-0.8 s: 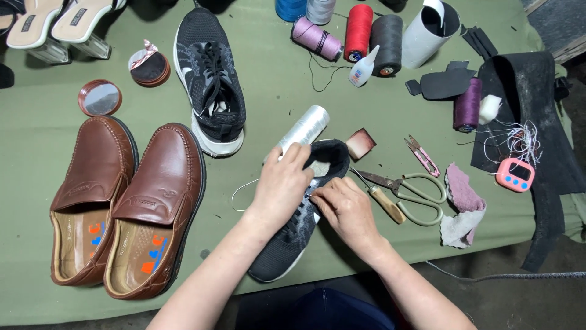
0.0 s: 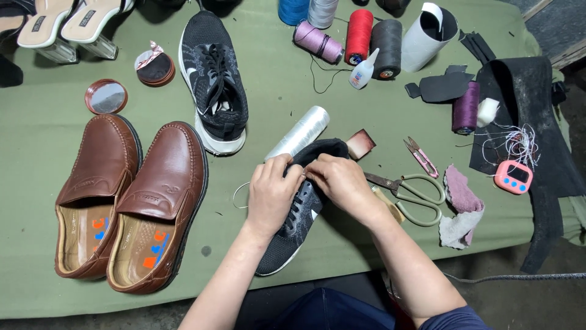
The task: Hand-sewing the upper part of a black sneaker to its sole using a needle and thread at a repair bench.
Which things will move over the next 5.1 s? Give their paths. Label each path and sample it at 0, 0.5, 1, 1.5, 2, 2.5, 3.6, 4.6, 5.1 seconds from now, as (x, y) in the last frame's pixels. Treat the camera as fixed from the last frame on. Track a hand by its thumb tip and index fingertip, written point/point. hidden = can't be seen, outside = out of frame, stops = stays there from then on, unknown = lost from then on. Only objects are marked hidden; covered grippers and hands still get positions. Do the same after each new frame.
black sneaker with white sole: (297, 213) (297, 213) (297, 214) (300, 216) (302, 213) (297, 219) (322, 213) (315, 216) (314, 211)
needle with white thread: (306, 172) (307, 171) (306, 173) (302, 175) (309, 175) (310, 186) (375, 176) (353, 181) (346, 180)
left hand: (304, 173)/(295, 175) (304, 173)/(294, 180) (303, 176)/(299, 177) (299, 176)/(296, 177) (300, 185)/(299, 184) (309, 187)/(308, 184) (252, 176)/(249, 178) (288, 181)/(295, 187) (269, 164)/(270, 178)
right hand: (307, 174)/(310, 175) (314, 174)/(316, 175) (308, 175)/(315, 179) (306, 182)/(307, 178) (312, 176)/(314, 175) (309, 192)/(306, 186) (376, 181)/(388, 204) (354, 184)/(349, 207) (345, 186)/(345, 211)

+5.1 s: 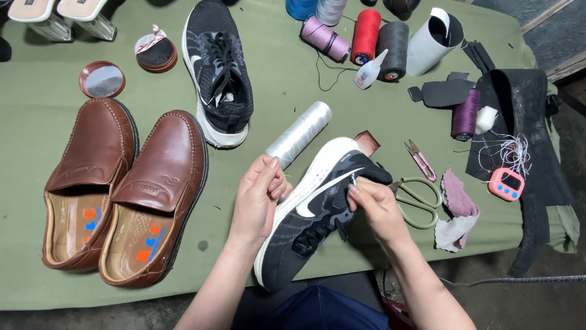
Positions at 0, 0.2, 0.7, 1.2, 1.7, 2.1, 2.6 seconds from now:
black sneaker with white sole: (319, 211) (315, 214) (305, 213) (304, 209) (298, 214) (298, 214) (301, 211)
needle with white thread: (353, 181) (352, 183) (346, 173) (325, 177) (315, 183) (313, 182) (312, 175)
left hand: (275, 160)/(276, 175) (269, 160)/(270, 174) (285, 175)/(281, 181) (246, 168)/(252, 175) (304, 205)/(284, 171) (294, 193)/(286, 180) (289, 189)/(288, 179)
right hand: (351, 186)/(350, 211) (350, 185)/(358, 213) (343, 178)/(335, 200) (332, 173)/(326, 196) (317, 198)/(319, 182) (316, 186)/(318, 189) (317, 174)/(312, 182)

